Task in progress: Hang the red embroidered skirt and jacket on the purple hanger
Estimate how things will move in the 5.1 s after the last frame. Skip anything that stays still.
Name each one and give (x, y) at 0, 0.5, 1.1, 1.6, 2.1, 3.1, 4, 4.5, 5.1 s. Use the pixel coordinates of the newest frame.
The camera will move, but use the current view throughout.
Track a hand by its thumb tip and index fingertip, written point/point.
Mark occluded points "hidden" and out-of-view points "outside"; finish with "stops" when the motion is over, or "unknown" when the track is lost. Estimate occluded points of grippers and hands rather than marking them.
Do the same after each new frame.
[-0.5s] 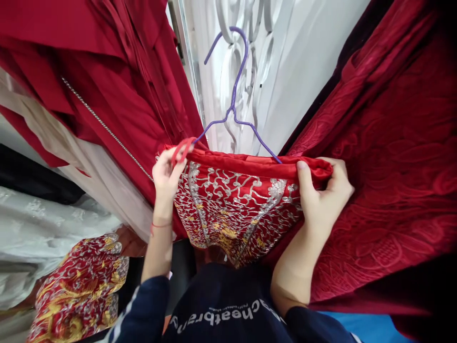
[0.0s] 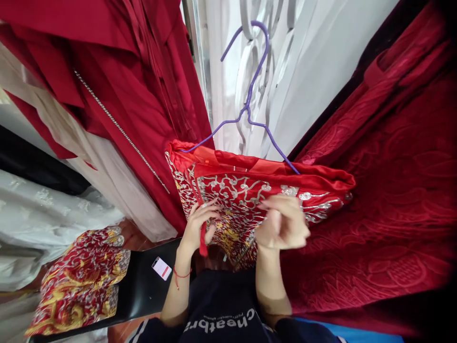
red embroidered skirt: (239, 198) (244, 208) (245, 207) (242, 207) (244, 211) (242, 209) (242, 211) (244, 207) (254, 213)
left hand: (211, 222)/(221, 220) (186, 234)/(196, 232) (191, 172)/(194, 181) (189, 174)/(193, 174) (186, 170)/(182, 166) (187, 172)/(191, 179) (187, 178)/(189, 175) (185, 175)/(188, 173) (183, 170)/(186, 175)
right hand: (269, 208)/(263, 197) (193, 180)/(190, 179) (190, 188)/(189, 186) (191, 185)/(188, 178) (191, 187)/(186, 183) (192, 173)/(193, 174) (192, 199)/(193, 185) (194, 223)/(197, 213) (198, 176)/(202, 185)

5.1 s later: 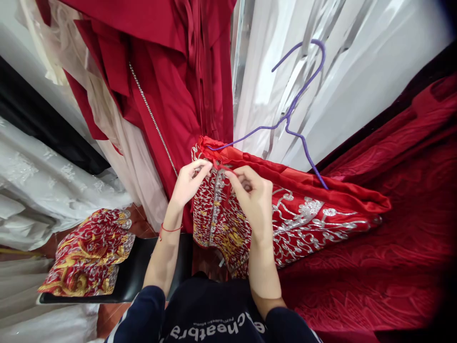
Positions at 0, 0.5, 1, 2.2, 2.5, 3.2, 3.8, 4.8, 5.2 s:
red embroidered skirt: (278, 217) (286, 219) (279, 222) (286, 216) (260, 223) (252, 218) (252, 224) (256, 215) (263, 216)
left hand: (211, 165)/(212, 170) (201, 166)/(203, 172) (208, 161)/(207, 167) (215, 162)/(215, 161) (207, 157)/(206, 158) (200, 160)/(198, 160) (199, 155)/(200, 154) (205, 149)/(203, 141) (204, 136)/(200, 140)
right hand: (229, 173)/(231, 182) (242, 187)/(239, 194) (223, 184)/(220, 181) (225, 164)/(221, 162) (236, 164)/(233, 163) (245, 161)/(245, 162) (243, 177)/(244, 185) (364, 201)/(387, 186) (367, 184)/(356, 192)

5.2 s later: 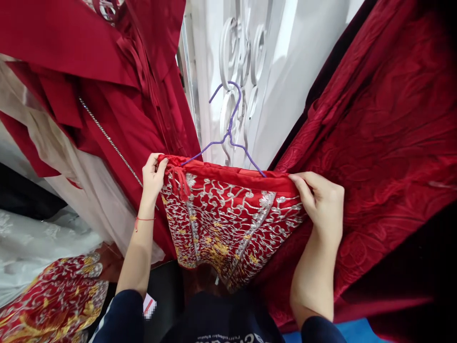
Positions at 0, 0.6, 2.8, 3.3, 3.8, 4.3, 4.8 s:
red embroidered skirt: (223, 219) (224, 217) (256, 219) stops
red and gold embroidered jacket: (57, 300) (57, 300) (57, 300) (57, 300) (43, 308) (41, 303) (72, 293)
left hand: (167, 157)/(165, 161) (165, 163)/(165, 164) (132, 237)/(132, 228) outside outside/(3, 330) outside/(3, 316) (31, 290)/(43, 284)

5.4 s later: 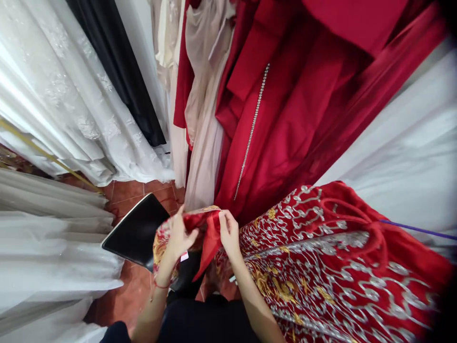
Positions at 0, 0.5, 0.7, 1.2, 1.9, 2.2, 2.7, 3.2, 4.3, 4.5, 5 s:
red embroidered skirt: (321, 267) (321, 267) (321, 267) (321, 267) (321, 267) (321, 267) (321, 267) (348, 338) (331, 315) stops
red and gold embroidered jacket: (196, 236) (223, 248) (223, 243) (206, 228) (191, 229) (205, 221) (226, 207) (242, 199) (258, 212) (254, 211) (390, 219)
left hand: (194, 225)/(186, 206) (203, 223)/(198, 209) (196, 212)/(191, 205) (182, 199)/(188, 197) (206, 200)/(208, 198) (218, 176)/(219, 174) (283, 161)/(272, 156) (308, 140)/(299, 133) outside outside outside
right hand: (221, 215)/(217, 222) (257, 224)/(252, 233) (262, 221)/(257, 230) (256, 213)/(250, 220) (197, 205)/(198, 200) (248, 229)/(236, 216) (386, 248)/(446, 231) (439, 294)/(430, 288) outside outside outside

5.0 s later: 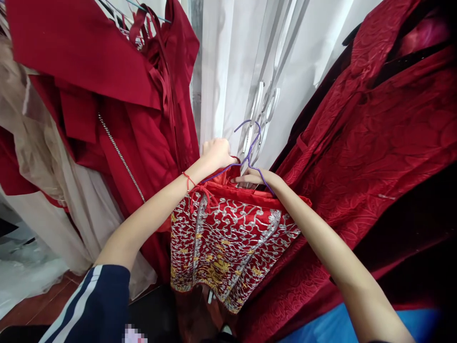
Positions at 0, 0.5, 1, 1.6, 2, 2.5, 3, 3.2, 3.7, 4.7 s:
red and gold embroidered jacket: (223, 177) (232, 176) (221, 170) (225, 179) (226, 178) (229, 175) (229, 176) (220, 171) (210, 174) (186, 201)
left hand: (237, 161)/(225, 159) (207, 178)/(200, 161) (182, 153)/(186, 149) (196, 190)/(193, 177) (190, 184)/(190, 177) (183, 178)/(186, 170) (181, 179)/(180, 174) (181, 179)/(181, 174) (160, 175)/(158, 173) (178, 228)/(188, 220)
right hand: (230, 181)/(241, 187) (271, 161)/(267, 168) (273, 161)/(271, 164) (282, 168)/(286, 167) (276, 177)/(293, 180) (314, 180)/(310, 181) (314, 195)/(324, 211) (283, 209)/(285, 219) (274, 207)/(288, 202) (270, 204)/(277, 207)

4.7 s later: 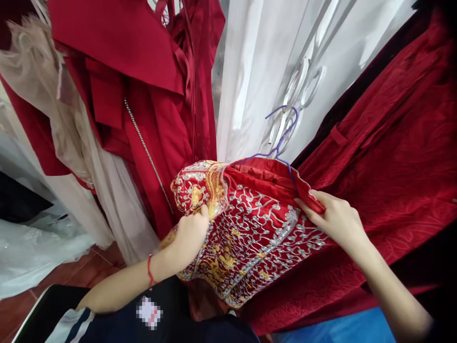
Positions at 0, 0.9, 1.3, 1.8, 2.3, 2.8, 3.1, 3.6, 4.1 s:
red and gold embroidered jacket: (206, 191) (215, 206) (207, 210) (211, 207) (217, 201) (220, 205) (216, 206) (223, 189) (230, 207)
left hand: (198, 217)/(206, 210) (198, 202)/(198, 194) (167, 206)/(156, 207) (199, 177)/(200, 167) unknown
right hand: (298, 200)/(304, 204) (305, 197)/(318, 203) (307, 195)/(318, 199) (307, 197)/(316, 201) (338, 197)/(345, 208) (353, 195)/(356, 205) (367, 188)/(371, 193) (385, 220)/(380, 227) (399, 229)/(420, 259)

